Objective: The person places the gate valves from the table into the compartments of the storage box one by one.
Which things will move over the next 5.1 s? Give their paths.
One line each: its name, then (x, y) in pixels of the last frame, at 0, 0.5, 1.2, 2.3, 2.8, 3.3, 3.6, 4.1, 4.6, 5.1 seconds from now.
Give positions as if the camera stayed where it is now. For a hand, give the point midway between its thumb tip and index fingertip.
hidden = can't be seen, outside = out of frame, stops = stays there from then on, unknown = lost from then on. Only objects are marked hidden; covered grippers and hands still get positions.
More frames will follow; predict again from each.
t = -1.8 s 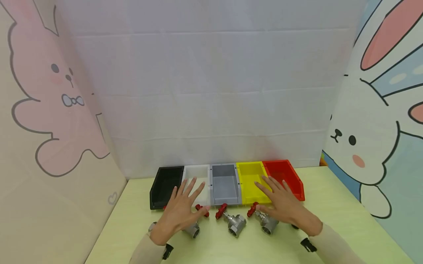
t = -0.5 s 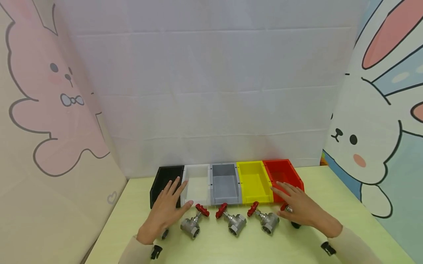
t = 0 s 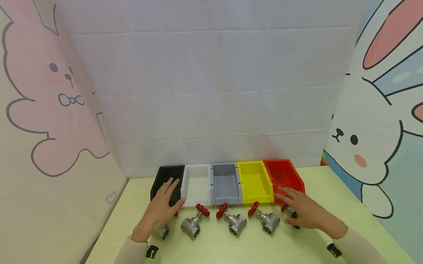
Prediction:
black gate valve with red handwheel: (294, 216) (294, 216) (294, 216) (294, 216) (294, 216) (295, 220) (296, 220) (296, 218) (294, 212) (294, 202)
left hand: (181, 190) (172, 189) (157, 189) (151, 188) stops
right hand: (278, 208) (283, 214) (286, 218) (288, 219) (288, 217) (288, 216) (289, 216) (290, 214) (288, 211) (289, 200)

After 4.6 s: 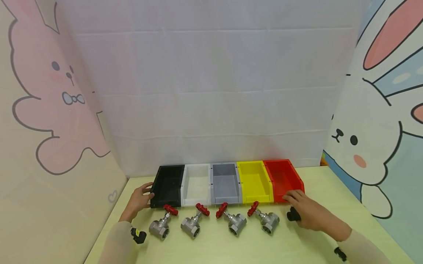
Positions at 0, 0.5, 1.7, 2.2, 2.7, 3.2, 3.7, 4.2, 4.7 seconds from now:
black gate valve with red handwheel: (294, 212) (293, 202) (284, 181) (282, 183) stops
right hand: (287, 211) (288, 200) (279, 180) (277, 181) (276, 182) (277, 184) (276, 182) (282, 181) (279, 190)

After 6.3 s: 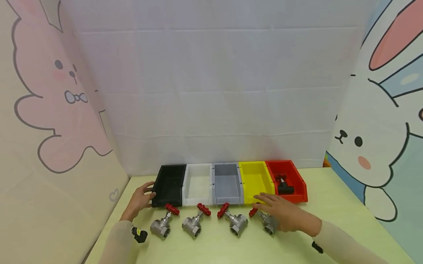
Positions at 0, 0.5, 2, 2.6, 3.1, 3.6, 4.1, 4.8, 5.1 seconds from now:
silver gate valve with red handwheel: (267, 221) (267, 221) (268, 221) (267, 212) (264, 202) (261, 194) (258, 186) (253, 183) (253, 185)
right hand: (263, 217) (262, 216) (262, 219) (262, 211) (259, 200) (257, 191) (254, 185) (248, 182) (248, 183)

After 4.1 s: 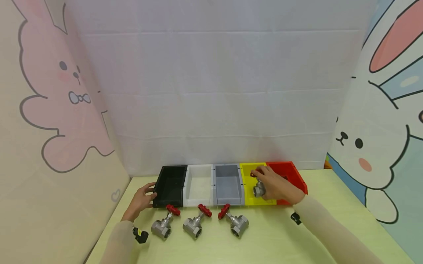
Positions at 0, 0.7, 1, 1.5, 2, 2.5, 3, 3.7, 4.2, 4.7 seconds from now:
right hand: (255, 186) (249, 183) (249, 184) (249, 185) (249, 185) (250, 185) (249, 184) (248, 183) (248, 188) (245, 199)

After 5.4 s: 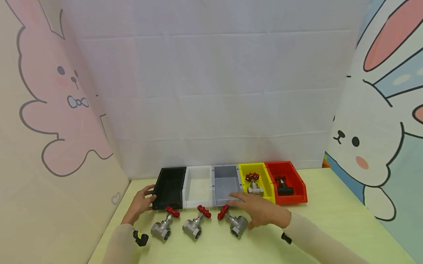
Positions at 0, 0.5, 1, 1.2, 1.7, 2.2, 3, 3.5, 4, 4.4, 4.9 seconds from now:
silver gate valve with red handwheel: (235, 223) (235, 223) (235, 223) (235, 223) (235, 223) (234, 225) (235, 226) (236, 223) (234, 218) (233, 214) (230, 205)
right hand: (235, 217) (230, 226) (228, 229) (229, 228) (229, 226) (228, 226) (229, 227) (229, 224) (229, 218) (226, 214) (224, 205)

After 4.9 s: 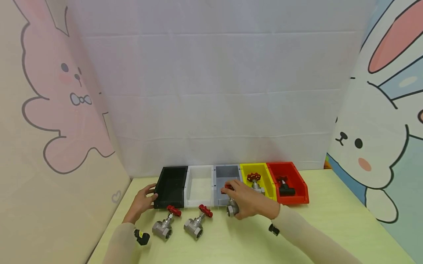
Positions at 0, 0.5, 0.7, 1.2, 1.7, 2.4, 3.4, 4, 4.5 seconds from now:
silver gate valve with red handwheel: (232, 205) (229, 195) (228, 191) (225, 186) (224, 185) (224, 186) (224, 187) (227, 187) (228, 187)
right hand: (226, 205) (224, 195) (223, 191) (221, 184) (220, 182) (220, 185) (221, 186) (223, 183) (227, 175)

